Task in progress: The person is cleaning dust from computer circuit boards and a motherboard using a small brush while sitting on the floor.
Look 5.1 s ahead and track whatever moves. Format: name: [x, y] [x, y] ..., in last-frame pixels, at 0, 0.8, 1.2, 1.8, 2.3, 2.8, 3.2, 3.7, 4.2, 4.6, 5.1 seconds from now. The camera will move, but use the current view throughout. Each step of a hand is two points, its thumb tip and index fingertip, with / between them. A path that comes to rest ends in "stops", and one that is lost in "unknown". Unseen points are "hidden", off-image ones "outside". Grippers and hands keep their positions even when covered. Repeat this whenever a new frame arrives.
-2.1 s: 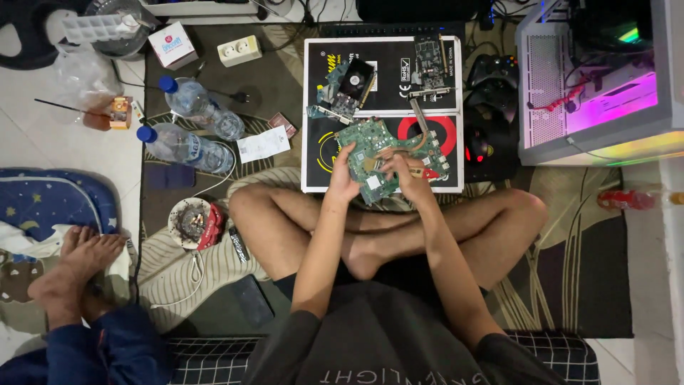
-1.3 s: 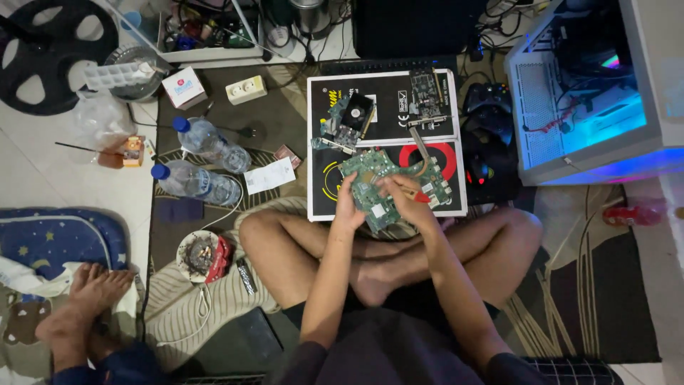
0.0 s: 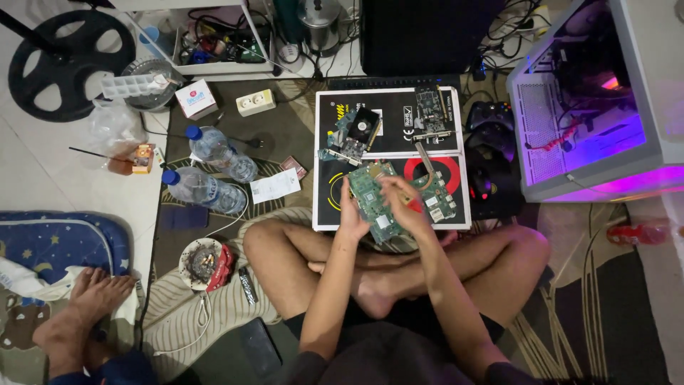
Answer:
small wooden brush with red tip: [395, 186] [412, 203] [426, 217] [441, 219] [437, 226] [440, 226] [445, 220] [453, 226] [430, 233] [363, 270] [361, 279]
left hand: [342, 176]/[371, 181] [341, 174]/[373, 177] [355, 179]/[372, 182] [368, 207]/[367, 204] [369, 205]/[364, 206] [372, 195]/[368, 195] [371, 194]/[366, 197] [372, 196]/[373, 196] stops
right hand: [387, 186]/[379, 181] [399, 195]/[390, 193] [411, 206]/[407, 205] [432, 212]/[425, 209] [429, 214]/[419, 218] [432, 210]/[421, 221] [438, 207]/[427, 218] [441, 209]/[425, 224] [415, 236]/[402, 219] [364, 273]/[345, 240] [357, 293]/[344, 267]

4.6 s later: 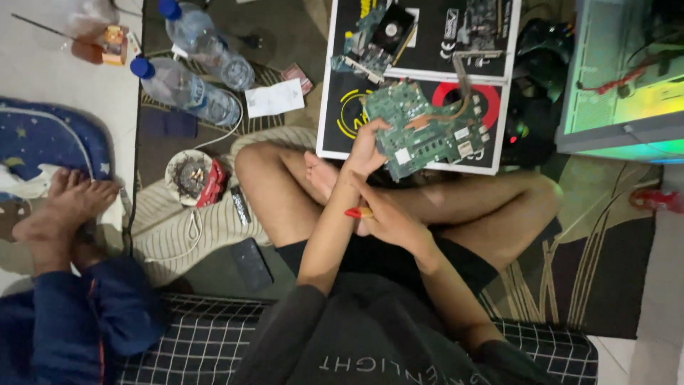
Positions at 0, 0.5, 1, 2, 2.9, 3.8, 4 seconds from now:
small wooden brush with red tip: [369, 214] [364, 220] [362, 224] [367, 233] [448, 195] [466, 175] [450, 182]
right hand: [369, 217]/[351, 178] [358, 234]/[347, 205] [360, 232]/[350, 205] [363, 235]/[349, 192] [445, 175]/[419, 166] [454, 158]/[443, 159] [437, 166]/[427, 168]

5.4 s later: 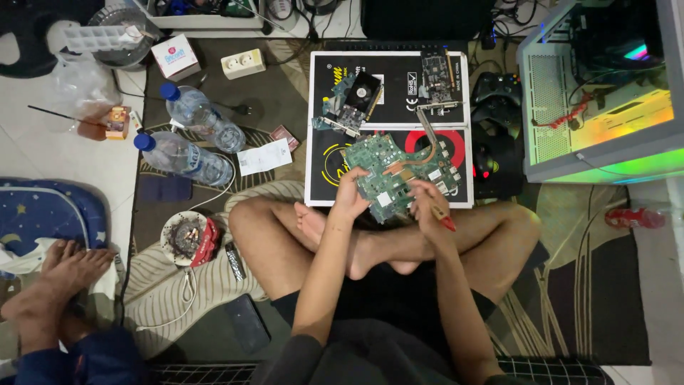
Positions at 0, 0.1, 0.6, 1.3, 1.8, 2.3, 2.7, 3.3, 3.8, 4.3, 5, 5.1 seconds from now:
small wooden brush with red tip: [430, 201] [419, 208] [431, 198] [436, 205] [427, 214] [436, 209] [426, 214] [440, 206] [425, 210] [441, 207] [427, 218] [439, 211]
right hand: [420, 188]/[411, 184] [404, 197]/[395, 195] [421, 184]/[413, 179] [425, 190]/[418, 186] [411, 206]/[402, 203] [421, 197]/[416, 193] [412, 208]/[402, 204] [430, 191]/[421, 189] [413, 199]/[401, 198] [425, 195]/[419, 203] [409, 207]/[405, 205] [423, 196]/[416, 199]

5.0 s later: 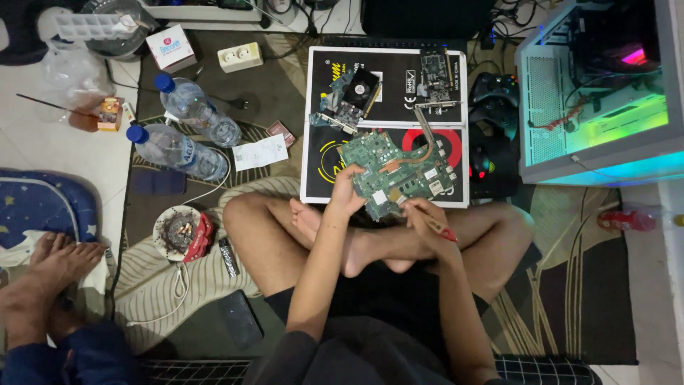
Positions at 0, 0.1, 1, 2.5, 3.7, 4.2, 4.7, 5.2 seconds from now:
small wooden brush with red tip: [424, 217] [435, 211] [426, 213] [437, 210] [441, 206] [429, 212] [446, 206] [433, 213]
right hand: [407, 206]/[403, 204] [420, 196]/[413, 198] [411, 203]/[405, 205] [423, 194]/[416, 195] [428, 191]/[420, 193] [413, 199]/[407, 201] [431, 191]/[422, 192] [418, 200]/[410, 203]

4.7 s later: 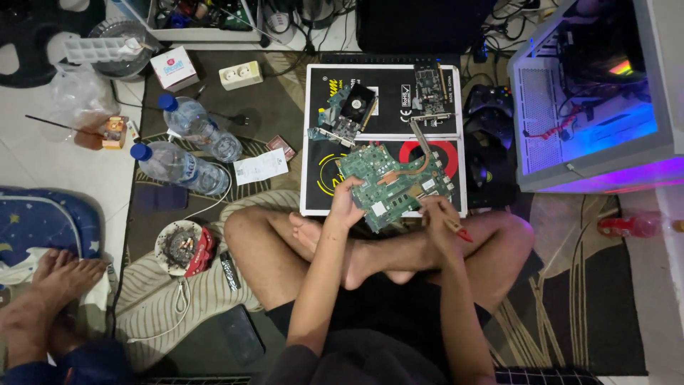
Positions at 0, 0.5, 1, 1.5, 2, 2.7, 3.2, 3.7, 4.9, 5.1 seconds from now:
small wooden brush with red tip: [444, 216] [431, 223] [434, 220] [441, 216] [429, 223] [430, 222] [441, 217] [436, 218] [429, 223] [442, 217]
right hand: [428, 201]/[420, 202] [416, 211]/[408, 213] [418, 207]/[411, 208] [424, 203]/[417, 205] [412, 211]/[406, 212] [415, 210]/[408, 209] [424, 200]/[415, 206] [419, 205]/[412, 207] [411, 212]/[407, 214] [426, 201]/[419, 205]

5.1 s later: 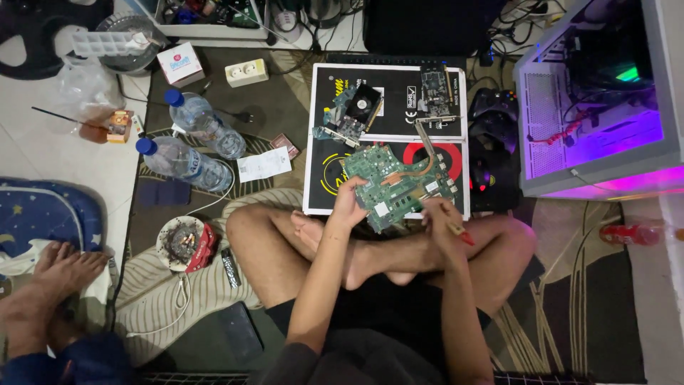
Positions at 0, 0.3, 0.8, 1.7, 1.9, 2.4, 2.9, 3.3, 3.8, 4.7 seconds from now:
small wooden brush with red tip: [446, 218] [446, 217] [436, 222] [431, 224] [446, 220] [432, 224] [446, 221] [442, 223] [448, 218] [440, 221]
right hand: [430, 201]/[422, 206] [433, 201]/[426, 202] [419, 211]/[413, 211] [413, 211]/[409, 211] [431, 205]/[426, 202] [414, 212]/[409, 214] [432, 203]/[427, 205] [425, 208]/[420, 209] [435, 201]/[429, 203] [426, 209]/[419, 209]

